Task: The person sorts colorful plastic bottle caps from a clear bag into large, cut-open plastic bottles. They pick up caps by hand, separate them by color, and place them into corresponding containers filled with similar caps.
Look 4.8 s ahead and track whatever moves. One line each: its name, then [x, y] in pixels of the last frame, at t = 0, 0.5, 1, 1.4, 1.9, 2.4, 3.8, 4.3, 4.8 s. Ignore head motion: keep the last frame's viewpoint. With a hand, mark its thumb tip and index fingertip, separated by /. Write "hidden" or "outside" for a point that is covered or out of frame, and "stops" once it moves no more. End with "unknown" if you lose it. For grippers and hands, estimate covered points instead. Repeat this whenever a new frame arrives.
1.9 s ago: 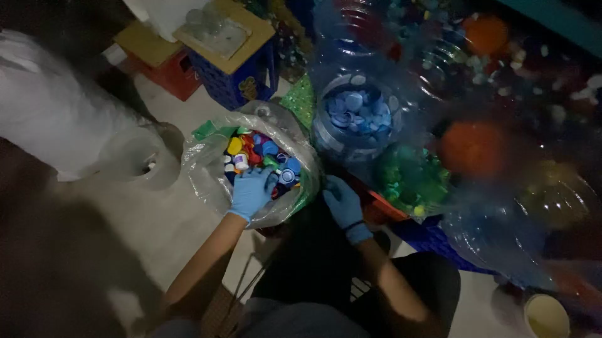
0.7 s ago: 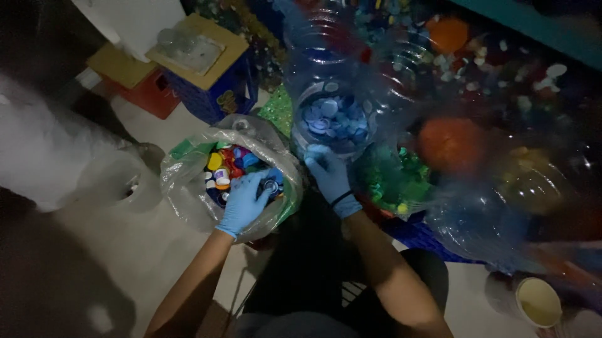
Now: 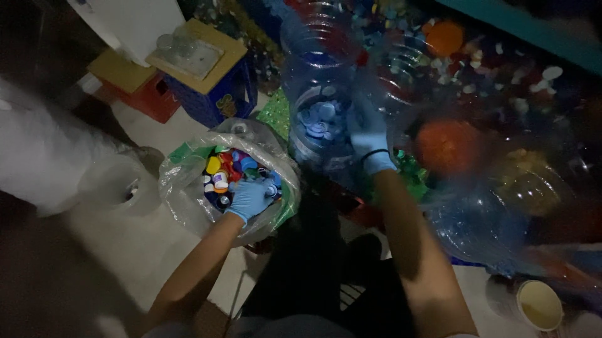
pale blue tall cap: [271, 191] [279, 179] [309, 164] [350, 113] [344, 128] stops
large green cap: hidden hidden hidden [252, 179] [256, 177] [266, 172] [426, 178] [425, 172] [425, 172]
left hand: [272, 199]/[269, 189] [279, 189]/[280, 167] [271, 180]/[270, 163] [252, 180]/[250, 174] [260, 183]/[250, 177] [276, 182]/[263, 166] [265, 196]/[259, 180] [258, 205]/[252, 185] [241, 208]/[237, 207]
right hand: [350, 115]/[353, 98] [308, 179]/[309, 163] [302, 169]/[311, 152] [345, 111]/[356, 109] [341, 123]/[361, 106] [302, 177]/[307, 164] [431, 174]/[443, 163] [299, 192]/[297, 176] [257, 197]/[253, 190]

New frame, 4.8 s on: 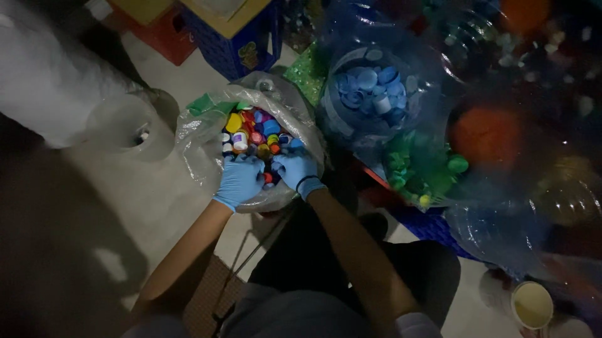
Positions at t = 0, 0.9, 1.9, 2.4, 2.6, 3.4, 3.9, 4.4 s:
blue cap: [271, 128] [271, 128] [299, 132] [301, 133] [298, 136] hidden hidden hidden
large blue cap: [296, 146] [296, 146] [296, 146] [298, 146] [298, 147] [300, 148] [304, 147] [354, 119]
left hand: [262, 178]/[258, 176] [246, 135]/[250, 125] [305, 139]/[304, 138] [299, 130]/[301, 129] [271, 126]/[270, 121] [302, 159]/[299, 151] [306, 160]/[303, 141] [327, 145]/[324, 112]
right hand: [277, 166]/[274, 158] [392, 88]/[399, 69] [336, 169]/[347, 142] [289, 145]/[296, 111] [283, 148]/[287, 117] [400, 87]/[434, 44] [355, 157]/[362, 139] [351, 130]/[370, 124]

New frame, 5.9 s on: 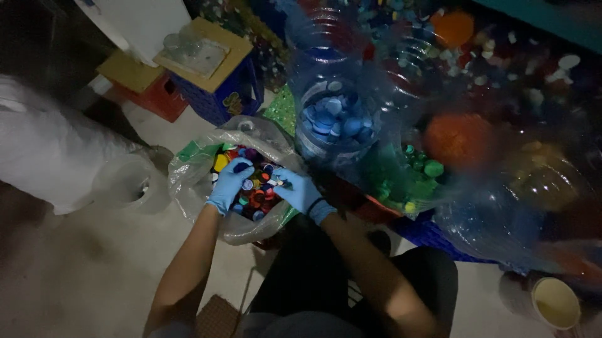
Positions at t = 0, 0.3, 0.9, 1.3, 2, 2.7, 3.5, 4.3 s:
handful of dark blue caps: [242, 168] [253, 182] [264, 176] [266, 175] [264, 179] [265, 179] hidden [293, 141]
left hand: [253, 166]/[250, 160] [254, 165]/[251, 164] [249, 164]/[257, 163] [247, 160]/[253, 158] [262, 176]/[264, 166] [260, 163]/[266, 158] [252, 183]/[249, 182] [295, 130]/[301, 126]
right hand: [274, 189]/[273, 173] [250, 194]/[253, 171] [263, 183]/[268, 164] [265, 181]/[264, 163] [260, 185]/[260, 168] [261, 185]/[261, 170] [288, 175]/[290, 166] [292, 143]/[299, 125]

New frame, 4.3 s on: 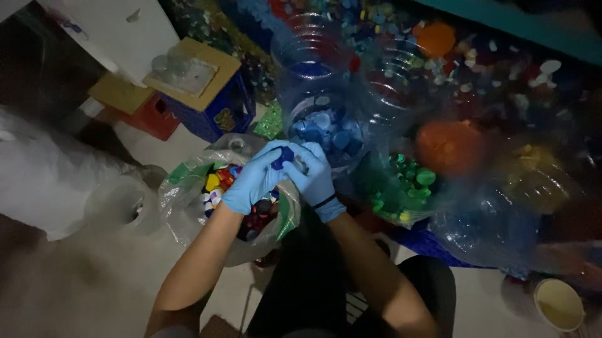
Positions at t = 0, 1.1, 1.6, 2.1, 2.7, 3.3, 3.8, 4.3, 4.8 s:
handful of dark blue caps: [283, 158] [308, 69] stops
dark yellow cap: hidden hidden [245, 200] [245, 200] [245, 200] [255, 201] [265, 202] [408, 198] [594, 217]
left hand: [282, 150]/[288, 145] [303, 7]/[294, 14] [239, 167]/[241, 167] [230, 220]/[220, 205] [224, 204]/[216, 191] [243, 201]/[242, 197] [265, 205]/[269, 191] [267, 200]/[268, 185] [232, 201]/[224, 213]
right hand: [280, 163]/[286, 145] [330, 154]/[330, 137] [321, 151]/[321, 132] [292, 205]/[289, 190] [255, 222]/[247, 214] [262, 223]/[258, 214] [262, 205]/[267, 194] [419, 199]/[418, 197] outside

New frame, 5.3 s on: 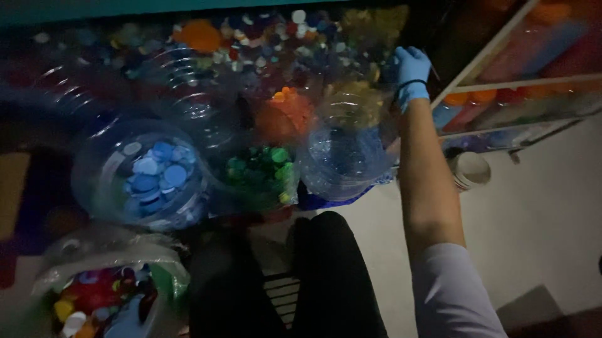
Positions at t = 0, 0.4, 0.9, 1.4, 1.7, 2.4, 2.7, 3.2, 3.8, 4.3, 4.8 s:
small red cap: hidden hidden hidden [109, 310] [113, 304] [120, 305] [116, 303] [120, 269] [181, 74] hidden hidden
left hand: [146, 320]/[135, 309] [146, 310]/[146, 289] [80, 310]/[87, 293] [96, 310]/[105, 293] [89, 315]/[90, 296] [97, 315]/[94, 300] [96, 309]/[87, 304] [91, 292]/[99, 275] [102, 278]/[92, 268] [98, 283]/[101, 278] [112, 334]/[91, 321]
right hand: [398, 46]/[407, 44] [324, 114]/[317, 101] [160, 261]/[153, 250] [110, 320]/[97, 301] [112, 312]/[106, 293] [112, 317]/[102, 306] [111, 319]/[98, 299] [119, 278]/[116, 260] [178, 87]/[176, 65] [148, 83]/[146, 71] [112, 294]/[96, 282]

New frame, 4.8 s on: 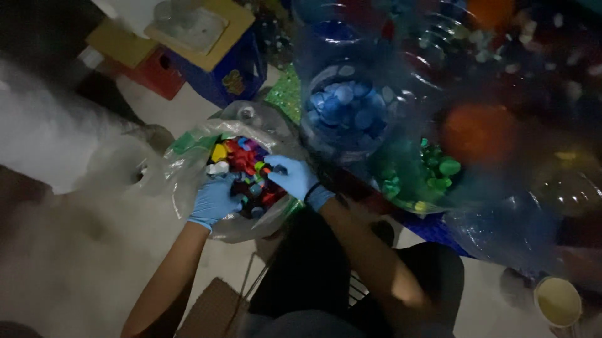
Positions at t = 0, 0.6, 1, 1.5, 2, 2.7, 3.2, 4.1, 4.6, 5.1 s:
red cap: hidden [267, 198] [267, 195] [275, 172] [404, 71] hidden hidden hidden hidden hidden
black caps: hidden hidden hidden hidden hidden hidden hidden hidden [245, 176] [233, 171]
left hand: [243, 200]/[237, 179] [249, 210]/[248, 189] [256, 202]/[255, 187] [269, 173]/[272, 162] [271, 171]/[274, 155] [258, 187]/[262, 177] [253, 173]/[251, 151] [257, 186]/[254, 181] [245, 179]/[250, 172] [241, 175]/[240, 159]
right hand: [266, 175]/[263, 158] [265, 204]/[264, 187] [267, 194]/[262, 188] [277, 174]/[274, 162] [409, 72]/[406, 59] [467, 40]/[479, 48] [265, 175]/[264, 160] [267, 191]/[262, 174] [268, 184]/[268, 166] [261, 191]/[261, 171]

